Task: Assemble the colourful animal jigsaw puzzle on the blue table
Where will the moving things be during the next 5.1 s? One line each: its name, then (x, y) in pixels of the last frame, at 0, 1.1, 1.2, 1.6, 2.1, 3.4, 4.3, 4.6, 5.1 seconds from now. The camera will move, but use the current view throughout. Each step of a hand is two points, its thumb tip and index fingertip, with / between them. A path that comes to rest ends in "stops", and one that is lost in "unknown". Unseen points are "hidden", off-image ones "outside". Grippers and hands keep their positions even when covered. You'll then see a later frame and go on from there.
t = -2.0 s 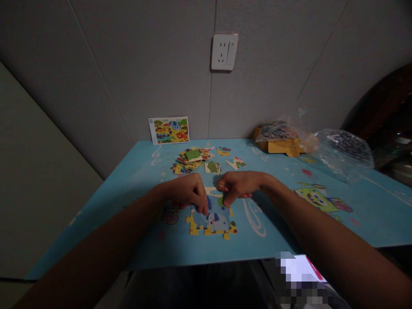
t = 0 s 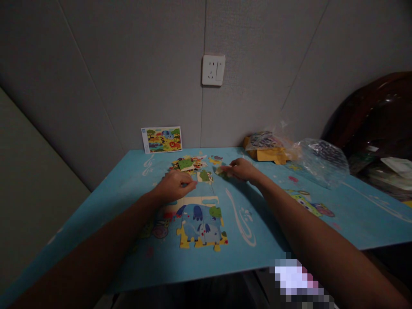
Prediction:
cream puzzle piece with red and green marks: (220, 171) (206, 172) (206, 172) (206, 172) (206, 173) hidden (225, 169) stops
cream puzzle piece with small green tree: (205, 176) (198, 175) (198, 175) (198, 174) (199, 176) (203, 174) (235, 152) (223, 157) (211, 172)
left hand: (197, 184)/(191, 192) (196, 182)/(199, 163) (196, 181)/(199, 162) (196, 181)/(199, 163) (197, 183)/(200, 164) (192, 185)/(201, 175) (181, 169)/(185, 158) (179, 170)/(183, 158) (185, 173)/(187, 167)
right hand: (220, 168)/(231, 174) (204, 174)/(214, 184) (204, 174)/(213, 183) (205, 174)/(216, 183) (207, 171)/(212, 178) (204, 181)/(205, 168) (240, 154)/(237, 146) (229, 157)/(226, 151) (213, 171)/(212, 162)

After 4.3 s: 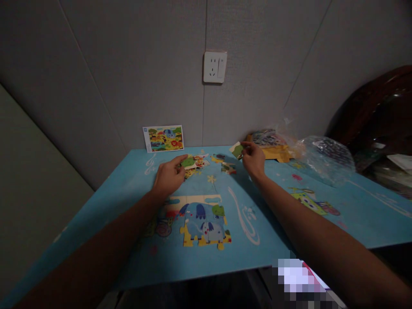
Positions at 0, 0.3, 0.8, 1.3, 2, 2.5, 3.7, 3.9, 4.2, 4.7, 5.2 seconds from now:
cream puzzle piece with small green tree: (238, 150) (225, 156) (213, 171) hidden hidden hidden (213, 171) stops
large green treetop puzzle piece: (188, 162) (187, 162) (188, 163) (195, 168) (201, 166) (199, 165) (228, 204) (228, 205) (230, 205) stops
left hand: (183, 168)/(187, 157) (182, 169)/(185, 157) (187, 172)/(189, 166) (185, 171)/(188, 171) (193, 172)/(193, 160) (190, 166)/(193, 160) (216, 254)/(225, 189) (213, 246)/(223, 189) (211, 245)/(222, 194) (212, 244)/(222, 197) (211, 244)/(222, 201)
right hand: (243, 152)/(240, 144) (232, 155)/(228, 150) (215, 169)/(214, 161) (206, 173)/(203, 168) (205, 173)/(202, 160) (201, 181)/(196, 175) (228, 199)/(238, 198) (228, 201)/(239, 200) (230, 202)/(241, 200) stops

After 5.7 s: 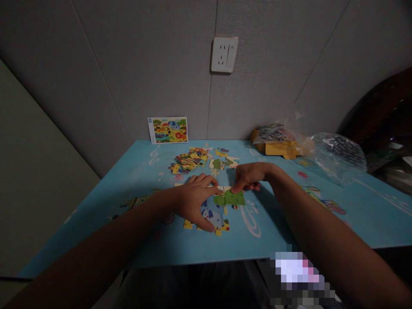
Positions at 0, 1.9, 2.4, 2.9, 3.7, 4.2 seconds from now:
large green treetop puzzle piece: (235, 197) (226, 191) stops
left hand: (211, 234)/(224, 195) (206, 226)/(215, 192) (207, 225)/(215, 192) unknown

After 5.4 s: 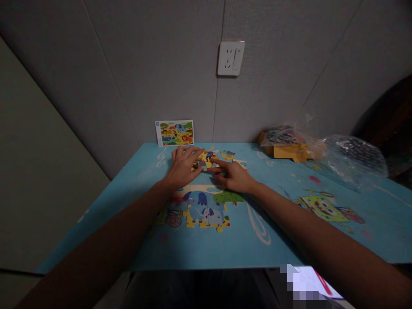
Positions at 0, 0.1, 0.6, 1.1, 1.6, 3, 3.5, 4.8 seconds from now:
yellow puzzle piece with dark blue patch: (208, 158) (208, 158) (208, 156) (225, 150) (227, 159) hidden hidden hidden
multicoloured patterned puzzle piece: hidden hidden hidden hidden (200, 160) (213, 162) (213, 164) (221, 166)
left hand: (202, 166)/(204, 151) (201, 167)/(204, 150) (199, 166)/(201, 144) (185, 161)/(183, 149) (194, 165)/(189, 156) (206, 172)/(209, 150) (200, 165)/(208, 160) (198, 166)/(192, 157)
right hand: (218, 178)/(209, 160) (218, 179)/(209, 159) (218, 177)/(210, 158) (228, 163)/(225, 152) (233, 165)/(230, 164) (215, 175)/(215, 155) (211, 175)/(221, 168) (226, 165)/(229, 168)

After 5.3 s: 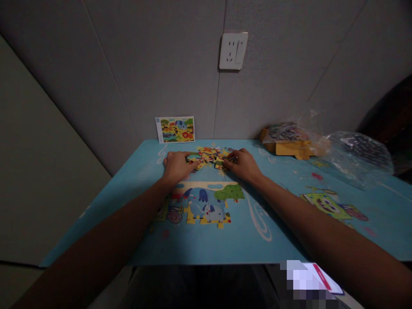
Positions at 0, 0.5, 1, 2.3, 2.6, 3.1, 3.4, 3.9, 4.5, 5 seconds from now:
yellow-green puzzle piece: (192, 158) (197, 146) (224, 145) hidden hidden hidden hidden hidden hidden hidden
yellow spotted puzzle piece: hidden hidden (208, 157) (214, 158) (226, 157) (225, 159) (226, 159) hidden hidden hidden
red and yellow lion puzzle piece: hidden hidden hidden hidden (194, 159) (195, 160) (194, 157) (183, 156) (207, 158) (210, 159)
left hand: (197, 162)/(192, 155) (198, 154)/(195, 148) (207, 166)/(206, 144) (208, 166)/(207, 149) (198, 161)/(194, 150) (199, 165)/(194, 158) (191, 158)/(189, 151) (180, 151)/(179, 149) (198, 155)/(200, 150) (191, 159)/(194, 155)
right hand: (225, 161)/(227, 158) (221, 156)/(220, 157) (225, 152)/(230, 155) (218, 160)/(223, 164) (230, 156)/(233, 161) (230, 159)/(233, 159) (231, 157)/(231, 158) (229, 157)/(230, 159) (214, 162)/(214, 164) (219, 157)/(221, 162)

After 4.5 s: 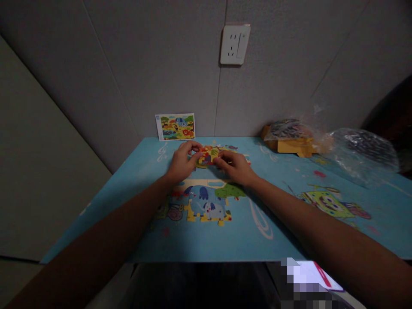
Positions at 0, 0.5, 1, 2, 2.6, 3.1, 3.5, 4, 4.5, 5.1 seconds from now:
red and yellow lion puzzle piece: (207, 156) (211, 157) (215, 163) (218, 174) (244, 227) (237, 237) (240, 243) (237, 241) (234, 235) (228, 231)
left hand: (199, 153)/(200, 148) (192, 157)/(195, 153) (208, 167)/(214, 154) (211, 172)/(213, 165) (216, 204)/(222, 196) (218, 215)/(227, 200) (217, 222)/(229, 200) (217, 221)/(228, 197) (216, 216)/(226, 195) (215, 215)/(224, 196)
right hand: (214, 160)/(215, 162) (219, 155)/(222, 160) (218, 157)/(221, 160) (221, 168)/(227, 171) (240, 219)/(252, 219) (235, 235)/(253, 230) (238, 240)/(254, 228) (236, 237)/(251, 224) (230, 227)/(248, 219) (223, 222)/(242, 216)

